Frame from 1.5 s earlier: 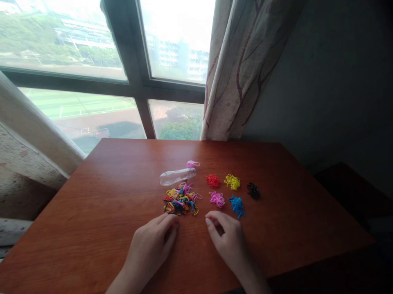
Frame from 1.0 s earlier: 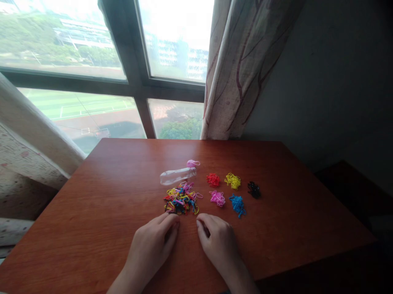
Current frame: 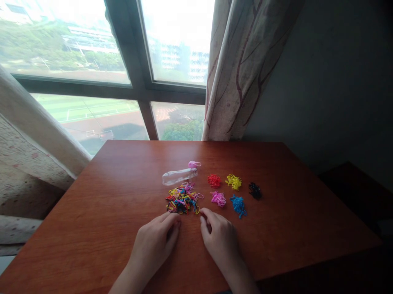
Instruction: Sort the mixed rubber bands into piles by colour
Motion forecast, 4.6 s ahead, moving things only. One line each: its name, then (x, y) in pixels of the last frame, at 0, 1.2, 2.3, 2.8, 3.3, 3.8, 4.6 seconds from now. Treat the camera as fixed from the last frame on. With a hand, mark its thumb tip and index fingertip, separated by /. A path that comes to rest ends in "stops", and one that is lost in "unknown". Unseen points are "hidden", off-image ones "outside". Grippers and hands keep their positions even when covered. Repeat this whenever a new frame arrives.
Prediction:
left hand: (176, 223)/(179, 225) (191, 224)/(191, 225) (191, 212)/(193, 212) (233, 179)/(231, 176) (210, 186)/(212, 189) (179, 224)/(184, 225) (180, 223)/(185, 227)
right hand: (206, 219)/(200, 213) (205, 218)/(197, 218) (206, 218)/(199, 217) (206, 220)/(200, 223) (205, 219)/(197, 219) (204, 219)/(197, 219) (194, 216)/(192, 210)

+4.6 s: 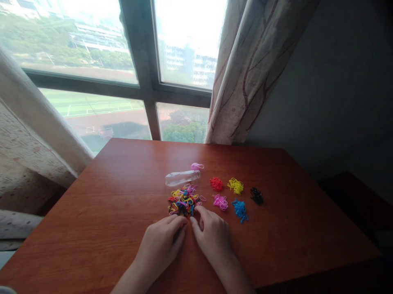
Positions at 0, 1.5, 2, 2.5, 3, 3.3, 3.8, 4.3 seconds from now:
black rubber band: hidden (252, 202) (261, 196) hidden hidden hidden hidden hidden
left hand: (182, 225)/(187, 229) (182, 226)/(186, 227) (183, 226)/(187, 227) (183, 226)/(187, 227) (183, 225)/(187, 226) (184, 222)/(185, 221) (184, 222)/(187, 223) (187, 222)/(187, 224)
right hand: (196, 218)/(194, 212) (255, 211)/(254, 208) (265, 198)/(265, 195) (226, 218)/(220, 216) (207, 226)/(200, 226) stops

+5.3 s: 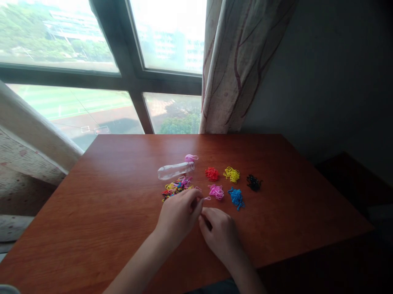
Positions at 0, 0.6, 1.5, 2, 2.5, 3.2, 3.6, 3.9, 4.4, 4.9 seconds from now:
pink rubber band: (206, 198) (214, 190) hidden hidden hidden hidden hidden hidden hidden hidden
black rubber band: hidden hidden hidden (192, 206) (193, 205) (196, 214) (243, 192) (260, 185) (261, 184) hidden
left hand: (200, 199)/(200, 201) (211, 191)/(213, 193) (174, 219)/(179, 218) stops
right hand: (204, 216)/(200, 220) (206, 216)/(202, 223) (197, 213)/(195, 210) (198, 209)/(195, 211) (200, 209)/(195, 210) (203, 216)/(201, 221) (246, 195)/(245, 196) (264, 185)/(264, 186) stops

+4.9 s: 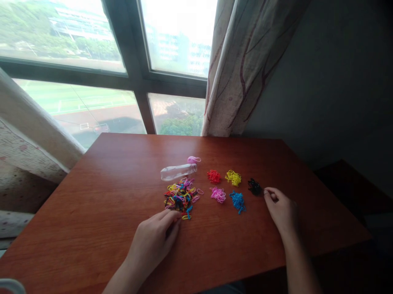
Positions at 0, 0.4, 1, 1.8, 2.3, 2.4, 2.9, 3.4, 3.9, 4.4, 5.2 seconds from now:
yellow rubber band: (185, 217) (185, 217) (188, 218) (187, 218) (220, 183) hidden hidden hidden hidden hidden hidden
blue rubber band: (190, 209) (190, 209) (190, 209) (190, 209) hidden hidden hidden (190, 211) (187, 216) (189, 216) (243, 204)
left hand: (177, 221)/(180, 222) (178, 221)/(181, 221) (180, 220)/(183, 222) (178, 222)/(181, 222) (212, 184)/(212, 186) (221, 176)/(221, 177) (219, 179)/(217, 181) (177, 215)/(179, 215) (182, 220)/(185, 214) (177, 218)/(183, 216) (175, 218)/(180, 213)
right hand: (266, 192)/(264, 192) (225, 208)/(219, 208) (200, 218)/(194, 220) (199, 218)/(194, 220) (200, 218)/(196, 222) (201, 218)/(195, 220) (200, 218)/(194, 220) (196, 218)/(193, 221) (196, 219)/(192, 220) (197, 218)/(193, 221) (247, 207)/(246, 206)

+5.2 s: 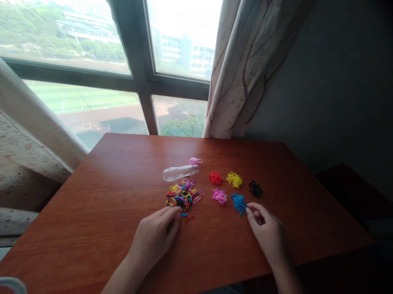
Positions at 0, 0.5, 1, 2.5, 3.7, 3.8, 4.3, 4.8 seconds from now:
red rubber band: (190, 218) (190, 218) (189, 218) (214, 174) hidden hidden hidden hidden
left hand: (176, 218)/(182, 213) (178, 220)/(182, 221) (181, 222)/(183, 224) (209, 176)/(209, 177) (175, 218)/(179, 219) (175, 218)/(180, 219) (175, 217)/(179, 217) (178, 219)/(181, 221)
right hand: (248, 209)/(247, 208) (234, 212)/(231, 212) (209, 217)/(204, 218) (209, 218)/(203, 219) (205, 196)/(203, 199) (205, 197)/(203, 200) (203, 208)/(198, 208) (199, 219)/(194, 220)

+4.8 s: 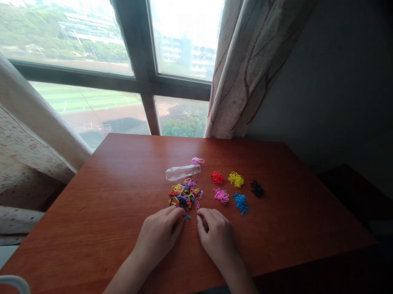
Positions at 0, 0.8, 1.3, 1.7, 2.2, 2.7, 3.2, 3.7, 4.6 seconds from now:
blue rubber band: (188, 216) (204, 223) (243, 204) hidden hidden hidden hidden hidden hidden
pink rubber band: (197, 205) (197, 205) (197, 205) (197, 205) (198, 205) (196, 204) (193, 207) (207, 202) (200, 210)
left hand: (181, 217)/(184, 219) (184, 218)/(187, 220) (184, 218)/(187, 220) (185, 218)/(187, 221) (198, 209)/(194, 212) (194, 207)/(192, 210) (191, 205)/(189, 208) (205, 204)/(204, 206) (194, 205)/(195, 205)
right hand: (202, 218)/(197, 218) (210, 223)/(206, 226) (248, 205)/(247, 205) (231, 215)/(227, 215) (213, 220)/(208, 221) stops

